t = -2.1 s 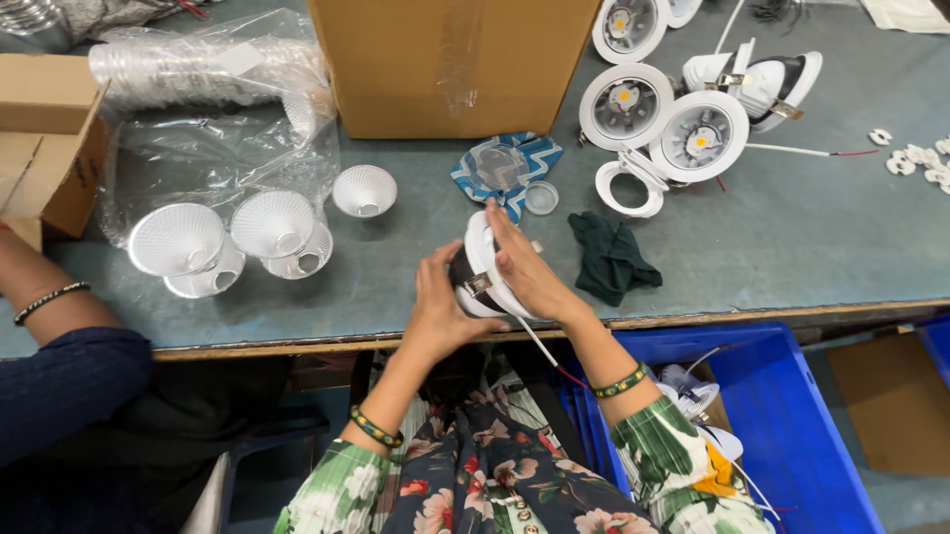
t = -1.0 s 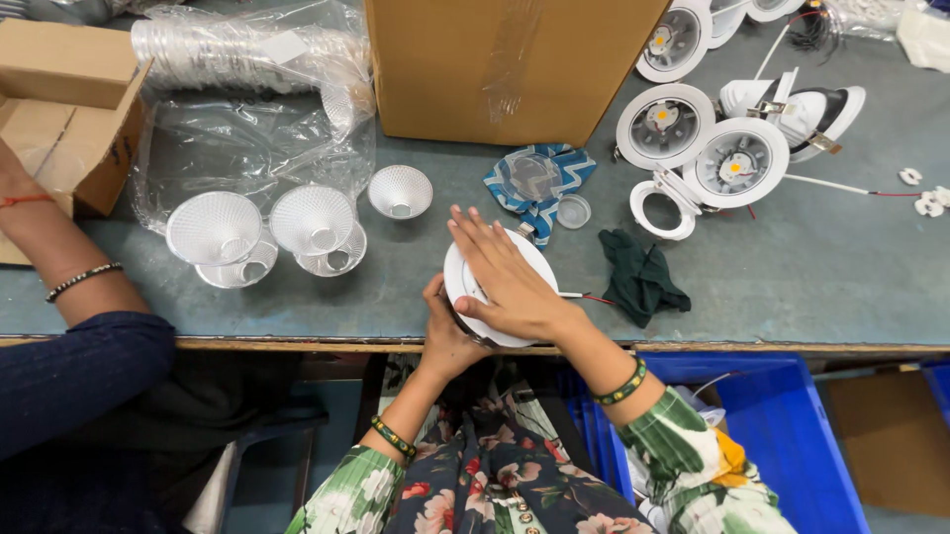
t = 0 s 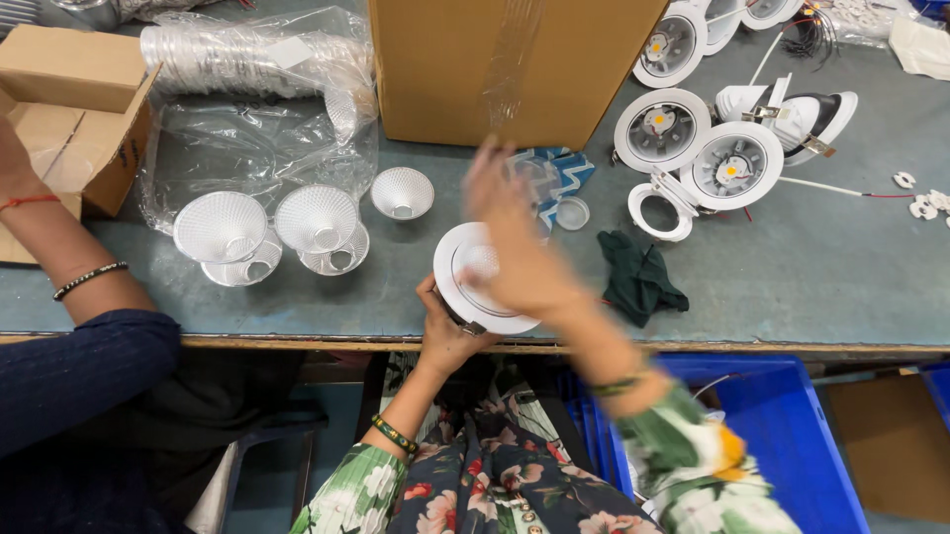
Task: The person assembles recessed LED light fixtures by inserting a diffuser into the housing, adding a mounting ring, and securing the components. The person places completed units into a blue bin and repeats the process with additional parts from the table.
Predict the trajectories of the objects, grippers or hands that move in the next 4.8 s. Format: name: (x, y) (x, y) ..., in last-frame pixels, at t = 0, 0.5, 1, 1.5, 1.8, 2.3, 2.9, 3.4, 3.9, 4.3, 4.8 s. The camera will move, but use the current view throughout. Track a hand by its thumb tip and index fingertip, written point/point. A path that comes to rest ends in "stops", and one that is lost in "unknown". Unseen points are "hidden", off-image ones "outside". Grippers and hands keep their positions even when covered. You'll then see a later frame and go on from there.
white recessed LED light fixture: (485, 279) (483, 280) (480, 278) (480, 274) (569, 391) (634, 455) (592, 390) (561, 449) (568, 455) outside outside
left hand: (506, 327)/(443, 272) (499, 324)/(438, 271) (493, 322)/(435, 283) (498, 317)/(430, 265) (546, 436)/(513, 334) (583, 460)/(608, 419) (580, 454)/(542, 341) (514, 493)/(516, 390) (515, 487)/(534, 407) (540, 449)/(543, 426) (516, 429)/(520, 420)
right hand: (444, 271)/(482, 165) (489, 309)/(491, 263) (467, 323)/(479, 280) (552, 299)/(546, 273) (629, 374)/(585, 342) (660, 423)/(607, 363) (620, 389)/(566, 381) (578, 457)/(542, 443) (578, 489)/(534, 492) outside outside

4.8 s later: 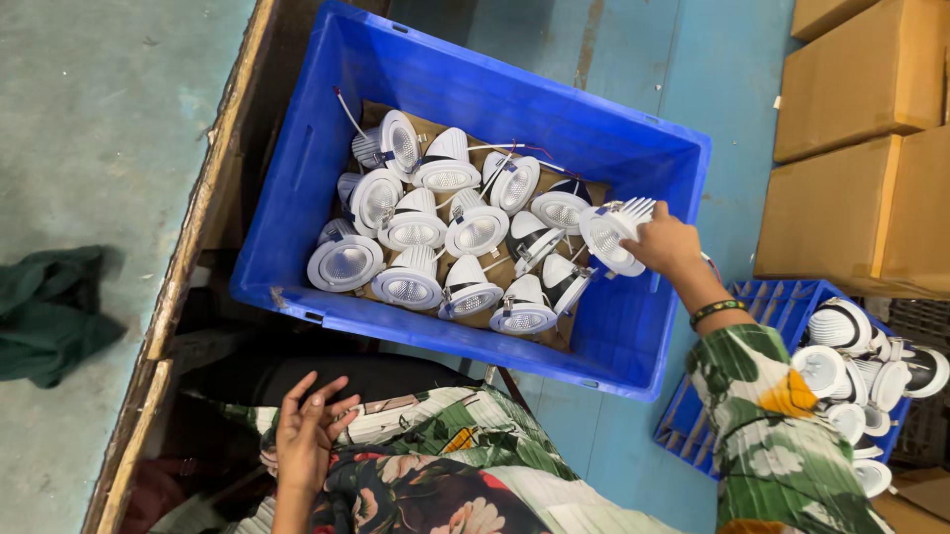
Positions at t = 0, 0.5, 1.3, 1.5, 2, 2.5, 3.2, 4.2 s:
white recessed LED light fixture: (619, 236) (589, 239) (578, 325) (581, 324) (570, 327) (570, 327) (570, 327) hidden
white recessed LED light fixture: (531, 242) (531, 242) (531, 242) (531, 242) (531, 242) (526, 233) (520, 241) outside
left hand: (317, 396)/(316, 375) (317, 394)/(316, 375) (318, 402)/(318, 381) (319, 400)/(319, 379) (318, 396)/(320, 377) (309, 456)/(310, 438) (312, 439)/(314, 421) outside
right hand: (619, 244)/(642, 243) (603, 240)/(628, 250) (600, 346)/(610, 332) (604, 343)/(610, 334) (580, 281)/(585, 279) (531, 237)/(522, 231) (544, 221)/(547, 202) outside/(88, 523)

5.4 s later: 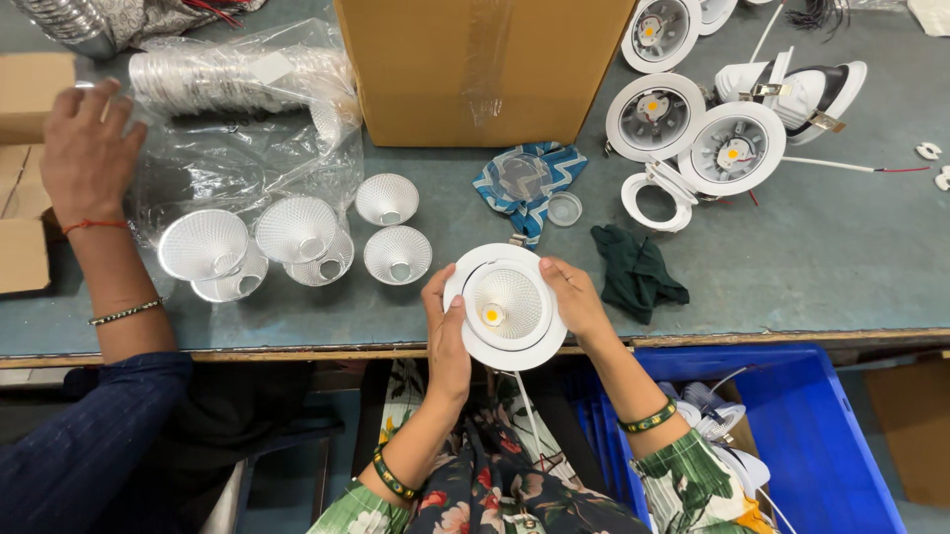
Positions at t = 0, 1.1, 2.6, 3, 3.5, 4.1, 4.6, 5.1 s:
white recessed LED light fixture: (506, 307) (500, 300) (527, 309) (529, 305) (523, 305) (534, 318) (527, 318) (531, 309)
white plastic mounting ring: (508, 304) (500, 296) (537, 308) (543, 303) (531, 303) (541, 317) (531, 316) (537, 307)
left hand: (455, 301)/(451, 271) (456, 323)/(432, 288) (569, 317)/(535, 251) (544, 362)/(494, 276) (538, 354)/(489, 274) (531, 357)/(482, 297) (530, 355)/(487, 280) (535, 354)/(477, 280)
right hand: (544, 262)/(527, 271) (518, 242)/(506, 261) (502, 339)/(510, 252) (514, 347)/(510, 259) (504, 337)/(494, 249) (487, 314)/(540, 224) (466, 314)/(516, 238) (581, 295)/(613, 181)

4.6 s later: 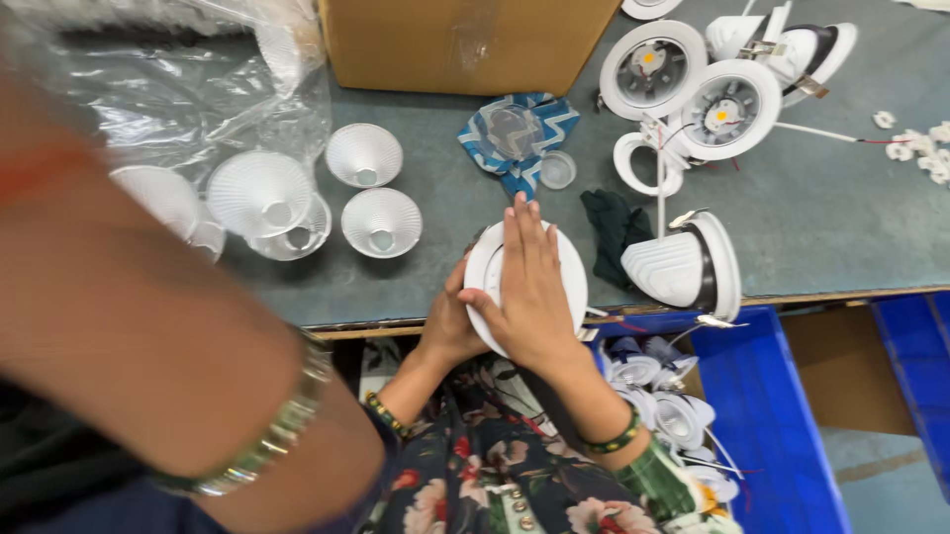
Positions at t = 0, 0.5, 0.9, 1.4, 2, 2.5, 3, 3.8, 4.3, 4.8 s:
white recessed LED light fixture: (522, 289) (523, 278) (523, 279) (550, 369) (563, 384) (539, 363) (526, 269) (502, 249) (508, 240) (508, 249)
white plastic mounting ring: (527, 288) (528, 276) (528, 278) (570, 390) (585, 411) (550, 371) (529, 268) (502, 248) (508, 236) (510, 246)
left hand: (518, 324)/(477, 248) (523, 323)/(467, 248) (519, 319)/(470, 250) (526, 391)/(532, 325) (529, 425)/(547, 356) (511, 359)/(511, 317) (491, 311)/(488, 219) (465, 195)/(476, 196) (448, 213)/(481, 209) (444, 229)/(481, 213)
right hand: (463, 289)/(517, 205) (617, 283)/(645, 152) (496, 268)/(524, 198) (625, 337)/(565, 318) (632, 398)/(593, 363) (582, 325)/(558, 307) (573, 221)/(549, 230) (546, 199)/(523, 211) (541, 188)/(566, 146) (447, 254)/(502, 179)

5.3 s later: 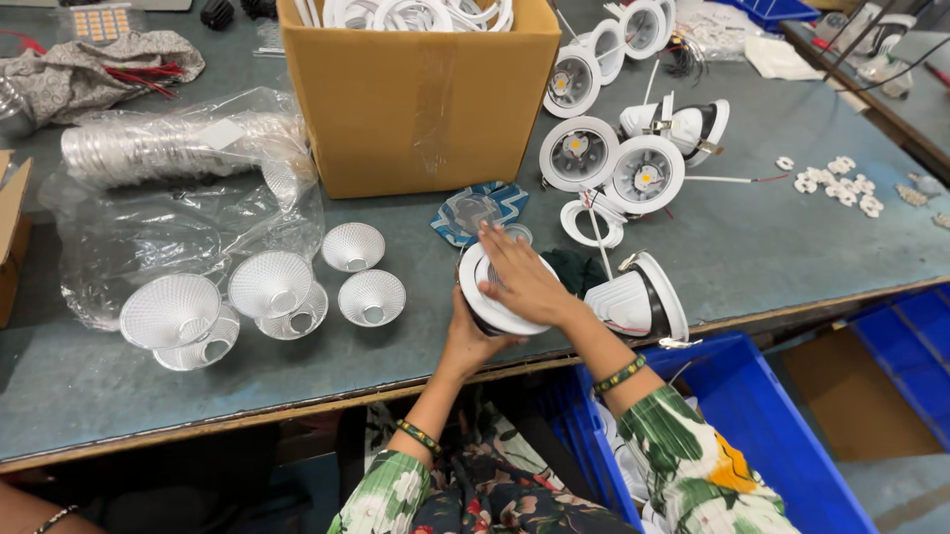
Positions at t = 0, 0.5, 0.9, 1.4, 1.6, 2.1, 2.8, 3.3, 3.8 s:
white recessed LED light fixture: (506, 288) (506, 291) (524, 308) (538, 335) (536, 337) (540, 351) (522, 324) (521, 330) (525, 333)
white plastic mounting ring: (509, 282) (510, 286) (530, 306) (553, 335) (550, 338) (565, 364) (527, 323) (528, 328) (535, 332)
left hand: (523, 339)/(474, 273) (519, 335)/(473, 286) (529, 348)/(486, 284) (534, 366)/(516, 303) (534, 367)/(518, 303) (519, 366)/(539, 353) (523, 371)/(488, 298) stops
right hand: (482, 287)/(485, 232) (507, 293)/(525, 189) (495, 340)/(507, 254) (516, 380)/(551, 289) (544, 362)/(552, 285) (595, 312)/(554, 300) (535, 308)/(530, 271) (519, 376)/(508, 292) (523, 368)/(521, 291)

